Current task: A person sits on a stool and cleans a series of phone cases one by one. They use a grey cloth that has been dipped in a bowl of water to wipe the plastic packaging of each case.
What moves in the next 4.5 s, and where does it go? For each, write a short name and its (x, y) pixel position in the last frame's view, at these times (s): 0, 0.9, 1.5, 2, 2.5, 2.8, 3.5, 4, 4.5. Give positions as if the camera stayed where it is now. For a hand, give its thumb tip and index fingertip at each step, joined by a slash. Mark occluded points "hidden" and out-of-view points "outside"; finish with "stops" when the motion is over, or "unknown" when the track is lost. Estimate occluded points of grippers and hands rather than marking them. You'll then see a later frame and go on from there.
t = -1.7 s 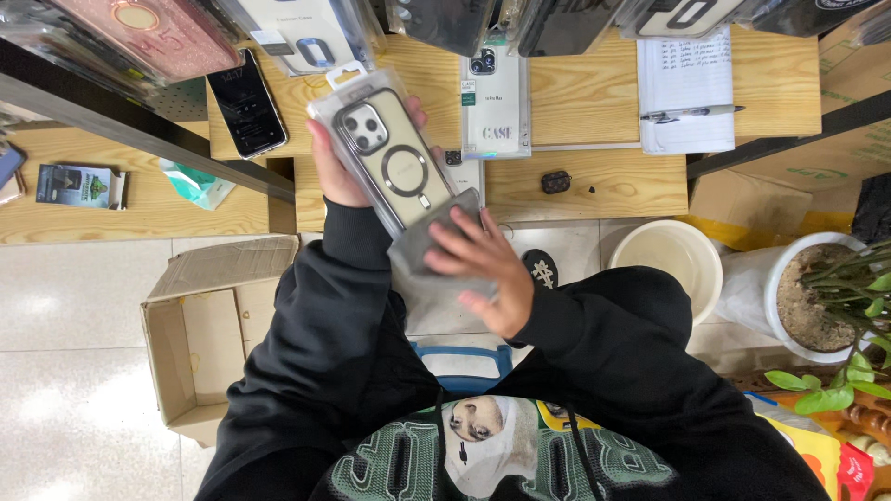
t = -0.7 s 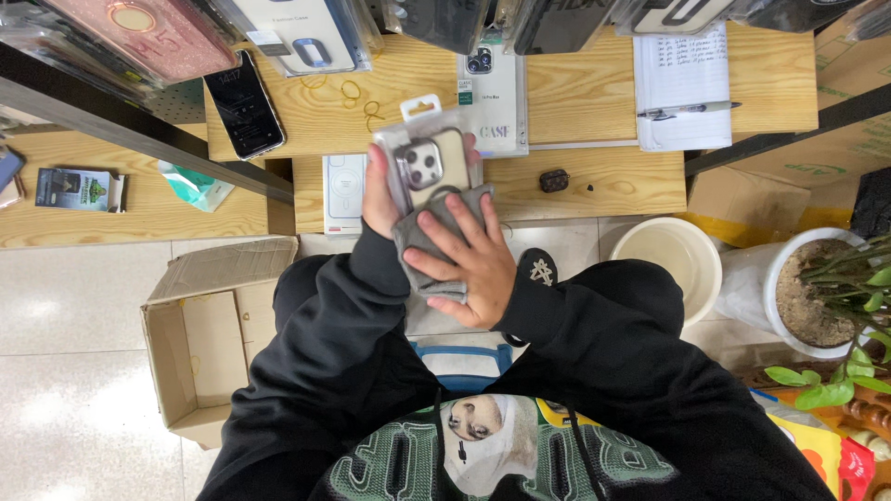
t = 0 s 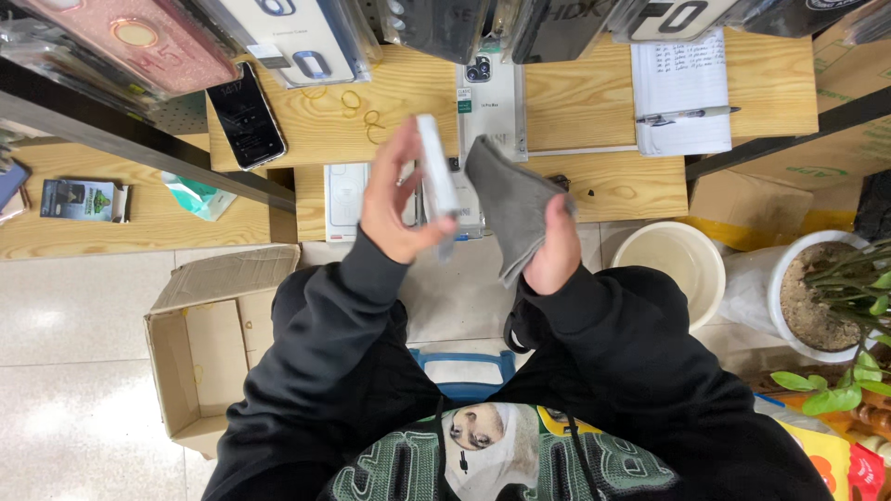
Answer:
clear packaged phone case with dark ring: (434, 181) (483, 225) (427, 178) (422, 180) (429, 180) (437, 182) (470, 244) (463, 221) (445, 196)
grey cloth: (512, 206) (522, 205) (508, 216) (483, 219) (481, 233) (515, 204) (522, 224) (513, 220) (501, 231)
left hand: (459, 237)/(406, 129) (506, 261)/(479, 177) (458, 208)/(402, 134) (461, 207)/(415, 148) (446, 208)/(407, 142) (470, 224)/(413, 137) (479, 302)/(486, 204) (481, 276)/(463, 178) (482, 238)/(425, 148)
right hand: (554, 198)/(513, 172) (558, 225)/(514, 163) (551, 240)/(533, 207) (482, 246)/(477, 200) (480, 252)/(467, 215) (547, 206)/(490, 171) (565, 235)/(504, 189) (551, 230)/(499, 184) (526, 238)/(497, 193)

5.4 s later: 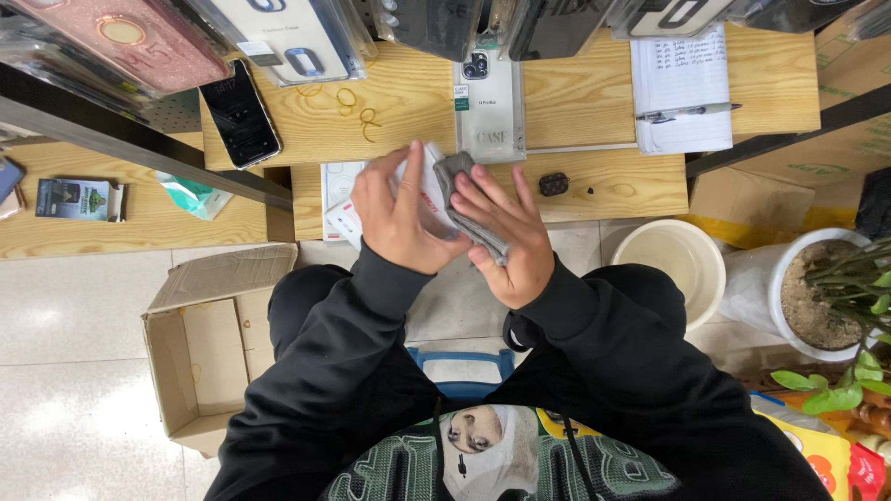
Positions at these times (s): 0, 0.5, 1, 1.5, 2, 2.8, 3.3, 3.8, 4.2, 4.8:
clear packaged phone case with dark ring: (422, 195) (410, 175) (464, 212) (399, 168) (465, 263) (393, 204) (444, 226) (448, 256) (403, 209) (452, 244)
grey cloth: (466, 206) (501, 232) (510, 200) (491, 225) (472, 205) (426, 288) (526, 204) (458, 230) (431, 289) (505, 224)
left hand: (477, 228)/(422, 152) (452, 209)/(375, 129) (499, 247)/(457, 169) (440, 194)/(360, 126) (446, 213)/(466, 174) (305, 158)/(405, 125) (393, 171)/(449, 155) (417, 183)/(462, 167) (332, 158)/(407, 141) (451, 185)/(440, 160)
right hand: (468, 260)/(450, 203) (521, 229)/(484, 196) (541, 214)/(495, 166) (520, 215)/(519, 198) (476, 283)/(460, 201) (429, 362)/(382, 330) (547, 228)/(511, 171) (443, 305)/(415, 255) (439, 366)/(393, 334) (536, 246)/(482, 199)

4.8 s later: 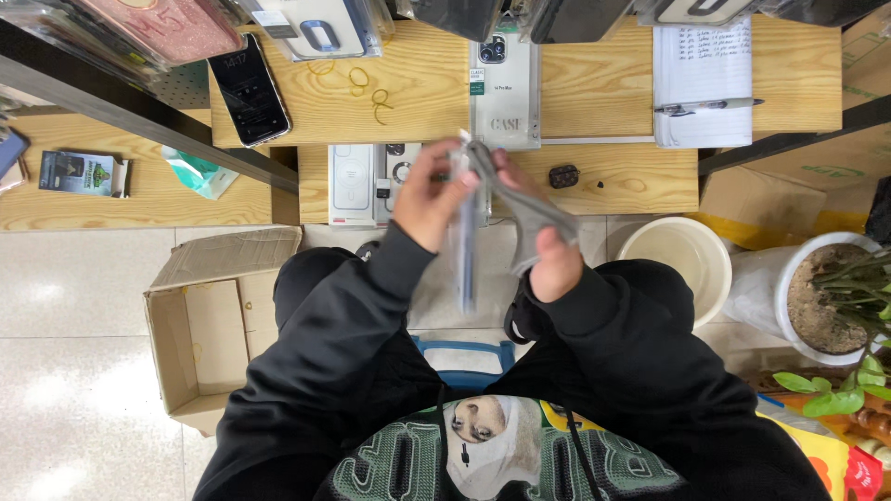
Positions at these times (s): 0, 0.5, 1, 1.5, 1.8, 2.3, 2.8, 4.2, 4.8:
clear packaged phone case with dark ring: (464, 230) (467, 224) (409, 176) (430, 197) (476, 240) (443, 198) (388, 173) (413, 187) (480, 244)
grey cloth: (522, 209) (486, 211) (449, 267) (521, 223) (500, 206) (463, 243) (480, 276) (484, 298) (540, 199)
left hand: (465, 169)/(454, 143) (452, 178)/(447, 136) (382, 129)/(383, 118) (415, 140)/(392, 128) (475, 184)/(455, 154) (429, 157)/(420, 136) (329, 115)/(356, 114) (371, 141)/(403, 143) (446, 165)/(472, 179)
right hand: (553, 232)/(499, 183) (499, 265)/(464, 208) (463, 327)/(425, 286) (584, 224)/(560, 201) (511, 239)/(479, 181) (462, 296)/(436, 243) (512, 271)/(473, 258) (539, 382)/(469, 326) (564, 267)/(524, 183)

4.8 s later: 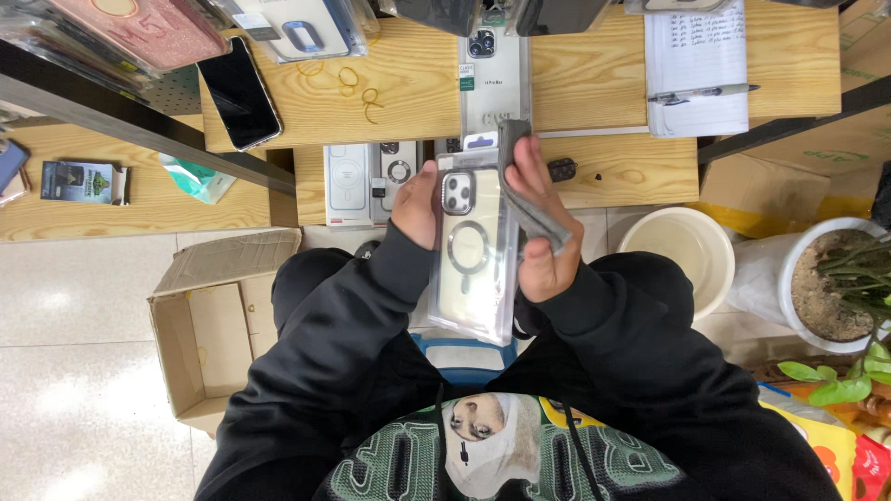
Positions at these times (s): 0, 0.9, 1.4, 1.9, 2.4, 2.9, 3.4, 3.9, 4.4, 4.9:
clear packaged phone case with dark ring: (473, 244) (411, 189) (459, 236) (438, 195) (428, 166) (476, 221) (468, 244) (408, 178) (460, 206) (458, 225)
grey cloth: (526, 198) (474, 292) (517, 223) (507, 219) (484, 225) (537, 151) (487, 191) (440, 264) (546, 187) (473, 212)
left hand: (437, 165)/(463, 178) (362, 141)/(388, 153) (422, 155)/(452, 177) (373, 145)/(396, 140) (420, 140)/(364, 125) (428, 192)/(458, 133) (436, 206)/(459, 168) (337, 151)/(406, 116) (415, 182)/(438, 125) (408, 176)/(454, 140)
right hand: (552, 265)/(510, 181) (515, 367)/(452, 313) (542, 268)/(501, 210) (534, 193)/(498, 186) (467, 231)/(468, 202) (519, 235)/(508, 154) (465, 291)/(444, 211) (442, 354)/(398, 304) (583, 230)/(528, 160) (450, 279)/(436, 219)

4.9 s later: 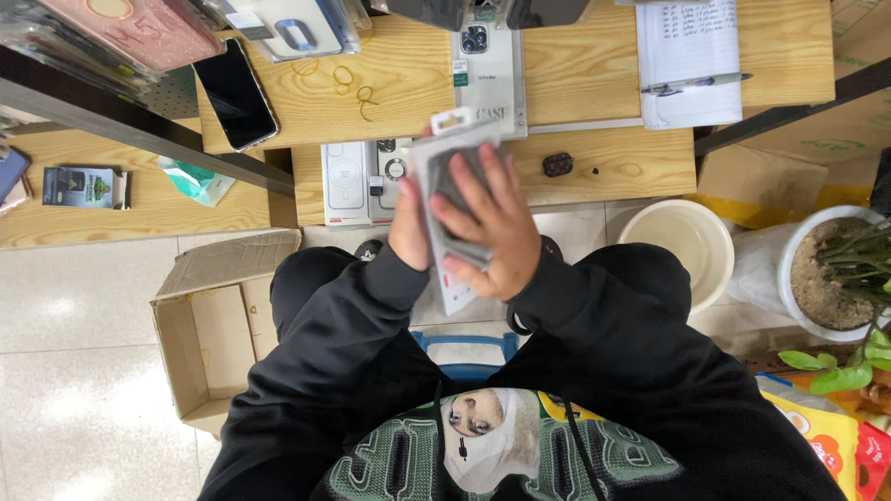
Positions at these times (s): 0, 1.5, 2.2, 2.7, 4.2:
clear packaged phone case with dark ring: (452, 216) (470, 244) (393, 166) (403, 165) (419, 151)
grey cloth: (466, 202) (468, 190) (426, 271) (505, 201) (528, 186)
left hand: (401, 168)/(447, 132) (434, 184)/(459, 156) (314, 127)/(385, 96) (355, 173)/(364, 95) (368, 146)/(391, 112)
right hand: (445, 269)/(429, 209) (451, 267)/(439, 191) (438, 342)/(393, 301) (556, 195)/(510, 176) (567, 178)/(542, 153)

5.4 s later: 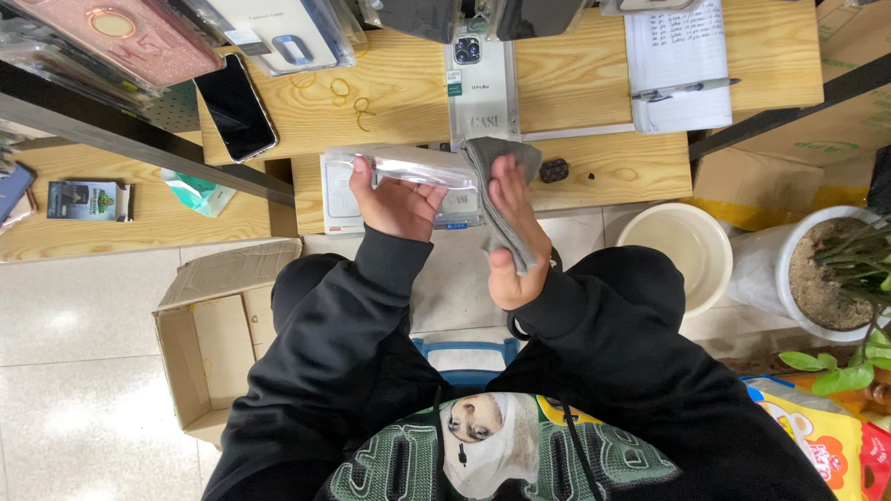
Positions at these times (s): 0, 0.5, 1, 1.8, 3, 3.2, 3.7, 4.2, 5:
clear packaged phone case with dark ring: (411, 166) (401, 165) (399, 158) (402, 162) (391, 151) (410, 159) (482, 86) (484, 79) (486, 87)
grey cloth: (501, 192) (504, 194) (513, 195) (503, 194) (477, 243) (467, 243) (515, 173) (515, 150) (592, 163)
left hand: (352, 164)/(408, 160) (334, 163)/(403, 168) (342, 162)/(382, 156) (336, 163)/(379, 147) (419, 161)/(335, 130) (418, 151)/(360, 132) (477, 148)/(450, 90) (480, 160)/(476, 100) (487, 219)/(468, 208)
right hand: (507, 264)/(495, 187) (507, 219)/(501, 169) (533, 226)/(503, 171) (534, 196)/(520, 176) (488, 206)/(473, 182) (483, 214)/(472, 208) (552, 131)/(564, 175) (545, 98)/(516, 118) (669, 124)/(637, 127)

